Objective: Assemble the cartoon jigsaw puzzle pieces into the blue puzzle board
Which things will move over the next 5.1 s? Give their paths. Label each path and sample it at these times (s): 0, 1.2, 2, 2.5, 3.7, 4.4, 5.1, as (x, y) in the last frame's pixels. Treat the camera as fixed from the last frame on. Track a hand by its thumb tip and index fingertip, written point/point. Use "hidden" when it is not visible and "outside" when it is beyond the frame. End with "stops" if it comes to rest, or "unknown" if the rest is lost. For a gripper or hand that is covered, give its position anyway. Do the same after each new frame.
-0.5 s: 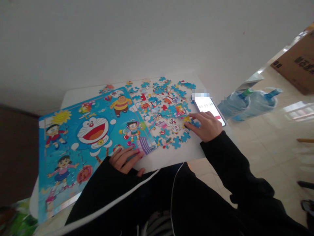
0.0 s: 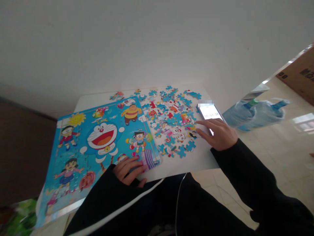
white cartoon-face jigsaw piece: hidden (180, 94) (177, 94) (175, 93) (126, 141) (38, 148) (68, 131)
left hand: (143, 174)/(145, 168) (143, 176)/(146, 168) (144, 176)/(146, 168) (145, 176)/(145, 168) (131, 141)/(132, 135) (32, 153)/(2, 143) (72, 143)/(66, 133)
right hand: (197, 129)/(196, 123) (179, 95)/(177, 94) (175, 102)/(174, 94) (173, 97)/(174, 94) (129, 143)/(136, 139) (41, 145)/(44, 146) (70, 128)/(73, 126)

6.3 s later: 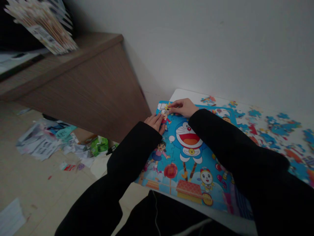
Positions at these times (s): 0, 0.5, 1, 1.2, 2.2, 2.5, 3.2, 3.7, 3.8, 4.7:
white cartoon-face jigsaw piece: (164, 112) (165, 112) (164, 111) (164, 111) (164, 111) (165, 111) (270, 145) (207, 124) (177, 113) (163, 113)
yellow and blue jigsaw piece: hidden hidden hidden hidden (174, 107) (172, 107) (197, 115) (223, 124) (187, 114) hidden
left hand: (164, 124)/(163, 115) (164, 124)/(163, 115) (164, 124)/(163, 114) (164, 124)/(163, 114) (164, 124)/(164, 115) (163, 124)/(164, 115) (163, 122)/(161, 113) (161, 123)/(157, 114) (160, 123)/(157, 115) (167, 129)/(167, 127)
right hand: (169, 111)/(166, 108) (169, 107)/(169, 105) (169, 107)/(168, 106) (169, 107)/(168, 106) (169, 113)/(165, 107) (170, 113)/(166, 105) (277, 152)/(267, 144) (209, 127)/(204, 126) (180, 116)/(177, 114) (163, 111)/(161, 109)

